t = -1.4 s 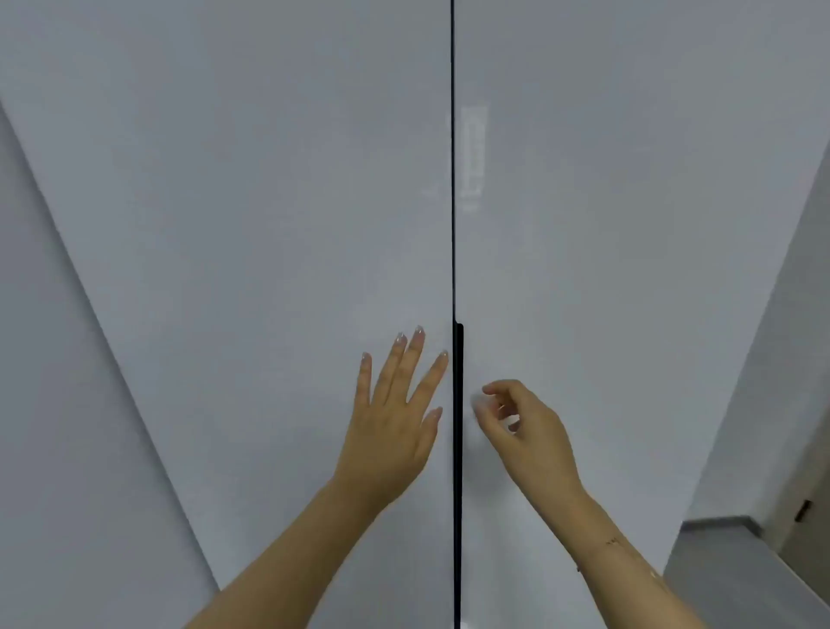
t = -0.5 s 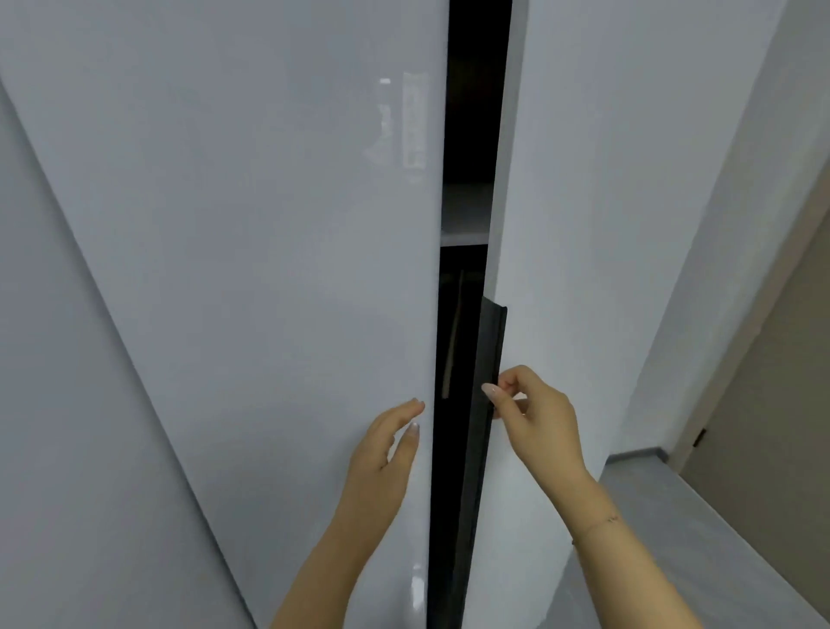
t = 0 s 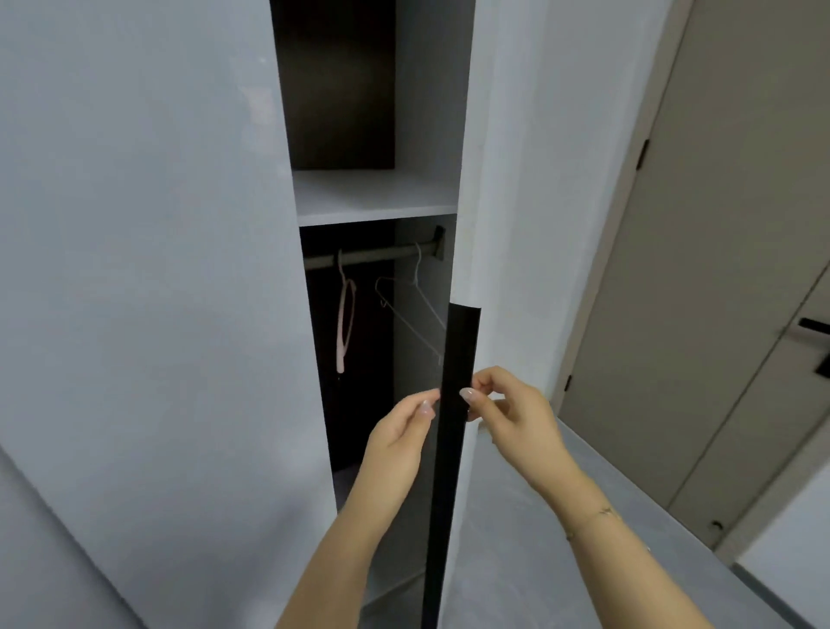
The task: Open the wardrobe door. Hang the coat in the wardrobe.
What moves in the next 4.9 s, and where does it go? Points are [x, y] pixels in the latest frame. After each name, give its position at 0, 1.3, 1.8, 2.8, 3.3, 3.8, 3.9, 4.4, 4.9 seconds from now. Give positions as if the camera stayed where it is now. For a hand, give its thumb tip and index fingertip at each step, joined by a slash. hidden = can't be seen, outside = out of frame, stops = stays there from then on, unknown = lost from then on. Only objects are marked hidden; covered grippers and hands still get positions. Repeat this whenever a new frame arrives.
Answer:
white wardrobe door with black handle: [464, 311] [655, 334] [602, 321] [602, 321] hidden hidden hidden hidden hidden
plain white wardrobe door: [156, 311] [156, 311] [156, 311] [243, 286] [211, 403] outside outside outside outside
left hand: [428, 400]/[443, 385] [678, 426]/[667, 405] [386, 400]/[393, 381] [287, 354]/[273, 345] [238, 511]/[213, 479] outside outside outside unknown
right hand: [460, 387]/[465, 398] [715, 411]/[711, 396] [454, 407]/[446, 396] [315, 315]/[290, 332] [267, 477]/[233, 486] outside outside outside unknown

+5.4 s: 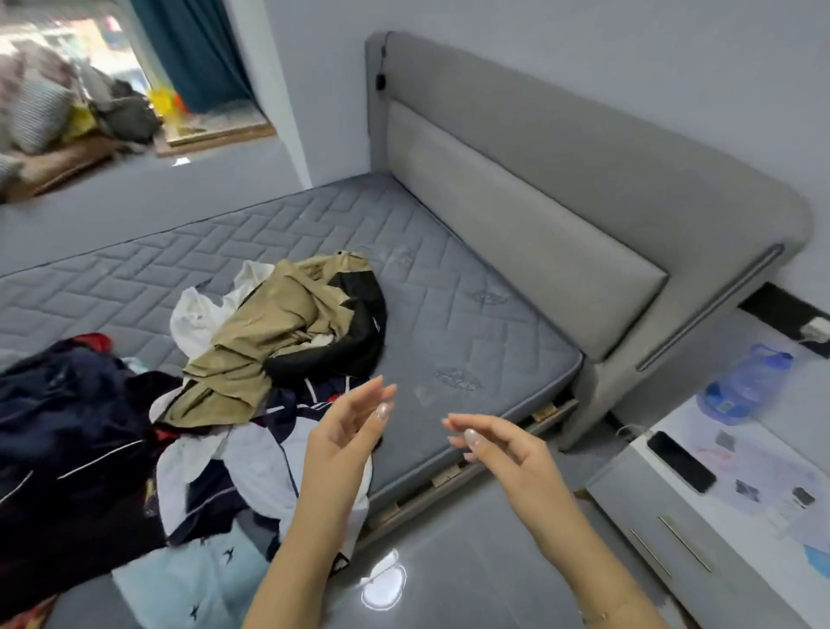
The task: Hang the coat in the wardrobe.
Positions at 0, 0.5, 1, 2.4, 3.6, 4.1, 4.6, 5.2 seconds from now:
khaki and black coat: [285, 337] [285, 337] [285, 337] [300, 317] [360, 357] [354, 329] [366, 340] [365, 479]
left hand: [385, 410]/[385, 380] [346, 277]/[345, 266] [296, 243]/[295, 241] [346, 263]/[347, 258] [322, 279]/[300, 277] [321, 259]/[324, 259] [328, 214]/[317, 219] [331, 444]/[253, 434]
right hand: [463, 434]/[446, 420] [396, 269]/[386, 263] [343, 238]/[334, 235] [362, 274]/[354, 270] [370, 285]/[368, 279] [370, 264]/[368, 248] [359, 268]/[341, 268] [348, 378]/[305, 400]

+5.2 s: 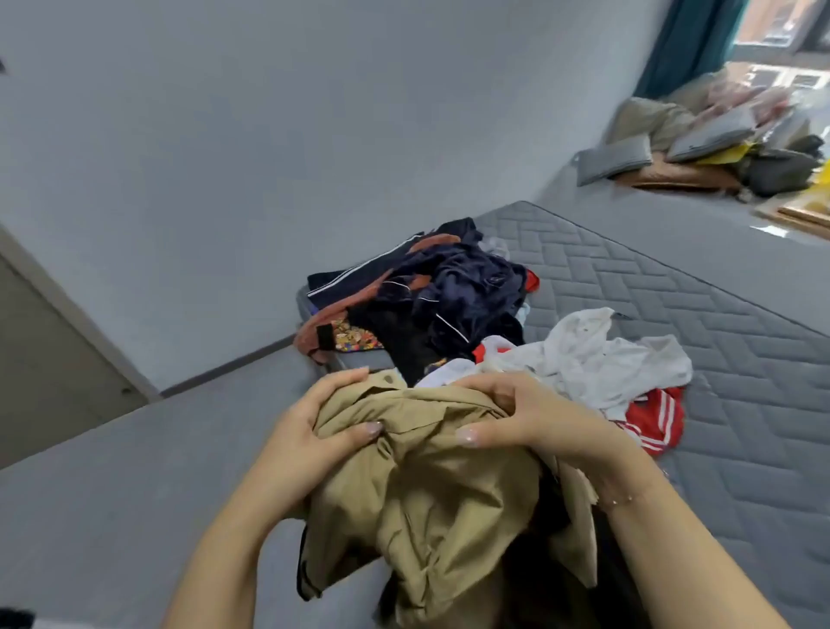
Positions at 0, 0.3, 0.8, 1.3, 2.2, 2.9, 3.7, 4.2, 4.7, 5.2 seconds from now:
khaki and black coat: [434, 512] outside outside hidden hidden hidden hidden hidden hidden hidden
left hand: [386, 431]/[380, 370] outside outside unknown
right hand: [446, 431]/[429, 404] [6, 502]/[29, 529] outside unknown

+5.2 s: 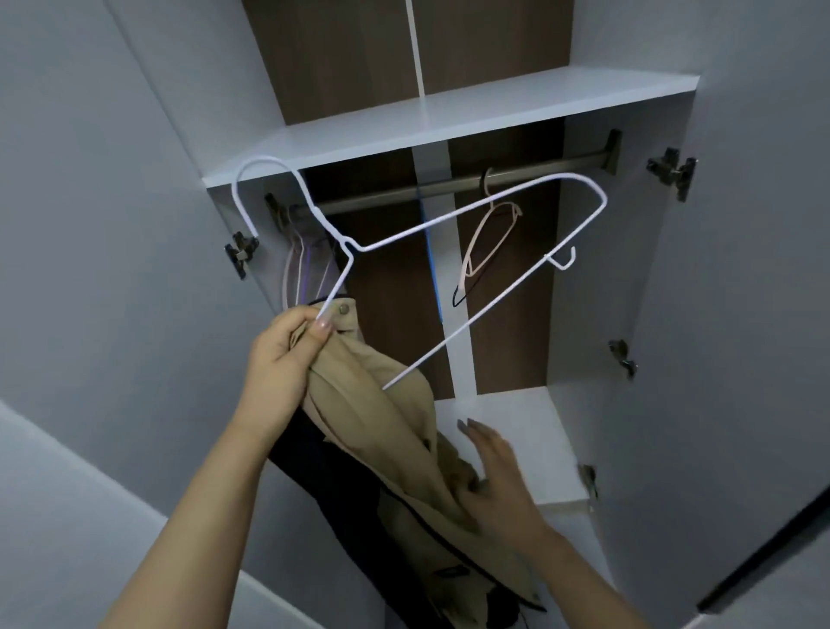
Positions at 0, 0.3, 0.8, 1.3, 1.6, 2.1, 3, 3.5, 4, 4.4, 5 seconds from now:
khaki and black coat: [389, 480] [362, 477] [376, 495] [376, 471] [372, 487] [396, 513] [450, 474] [471, 415] [472, 437] [443, 393] [422, 120]
white wire hanger: [409, 292] [367, 294] [401, 378] [399, 284] [388, 306] [385, 392] [473, 369] [476, 311] [451, 321] [403, 259] outside
left hand: [328, 317]/[340, 322] [287, 317]/[298, 327] [320, 382]/[327, 393] [327, 304]/[338, 320] [326, 324]/[338, 344] [293, 407]/[305, 417] [401, 353]/[402, 355] [398, 276]/[403, 273] [326, 311]/[328, 308] [358, 246]/[358, 216] outside
right hand: [453, 471]/[453, 424] [434, 528]/[425, 470] [528, 362]/[518, 370] [427, 487]/[415, 450] [405, 490]/[401, 492] [492, 360]/[497, 382] [550, 344]/[543, 348] [528, 293]/[534, 310] [502, 291]/[508, 310] [463, 205]/[460, 206] outside

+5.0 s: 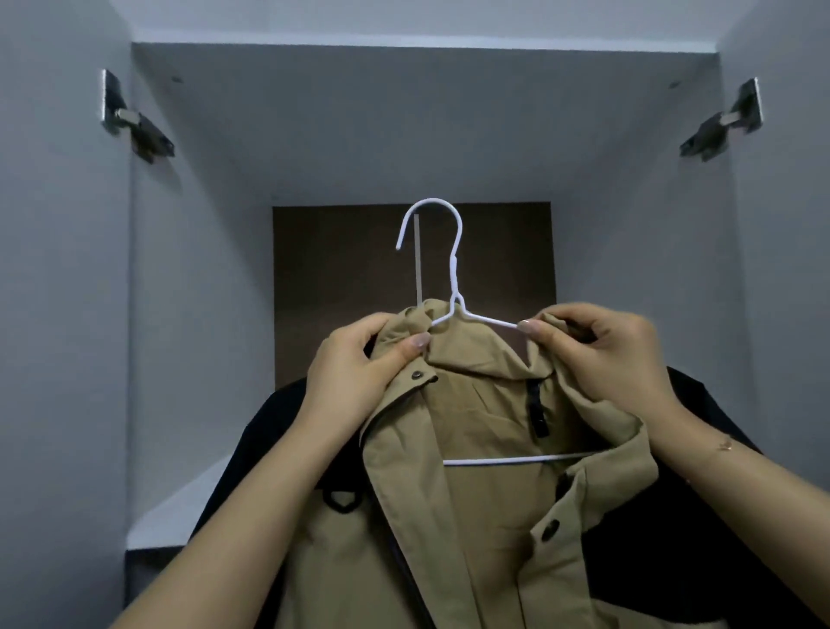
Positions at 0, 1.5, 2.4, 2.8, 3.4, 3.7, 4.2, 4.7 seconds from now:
khaki and black coat: [467, 512] [450, 521] [492, 619] [492, 619] [491, 621] outside outside outside
white wire hanger: [464, 363] [447, 421] [450, 430] [450, 430] [450, 430] hidden hidden hidden
left hand: [429, 331]/[423, 323] [435, 398]/[434, 393] outside outside outside outside outside outside
right hand: [525, 322]/[524, 326] [478, 434]/[478, 436] outside outside outside outside outside outside

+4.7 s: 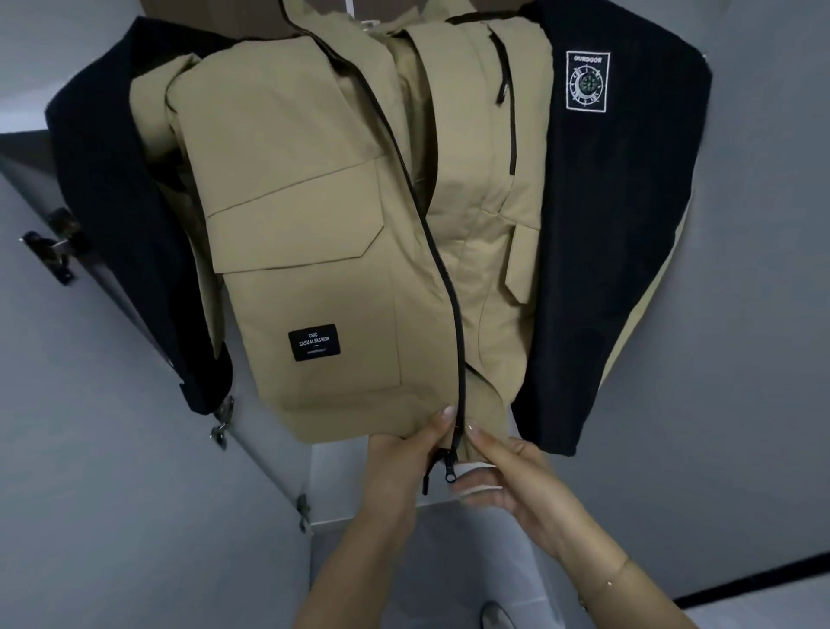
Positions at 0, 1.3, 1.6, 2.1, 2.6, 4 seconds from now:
khaki and black coat: [396, 233] [403, 237] [401, 242] [383, 238] [368, 250] [363, 217]
left hand: [453, 409]/[446, 405] [457, 425]/[462, 411] [463, 447]/[463, 440] [437, 448]/[445, 455] [408, 448]/[418, 486] [373, 264]/[383, 269]
right hand: [462, 427]/[447, 454] [480, 446]/[477, 423] [480, 440]/[482, 425] [468, 469]/[456, 502] [434, 310]/[437, 345] [370, 117]/[400, 110]

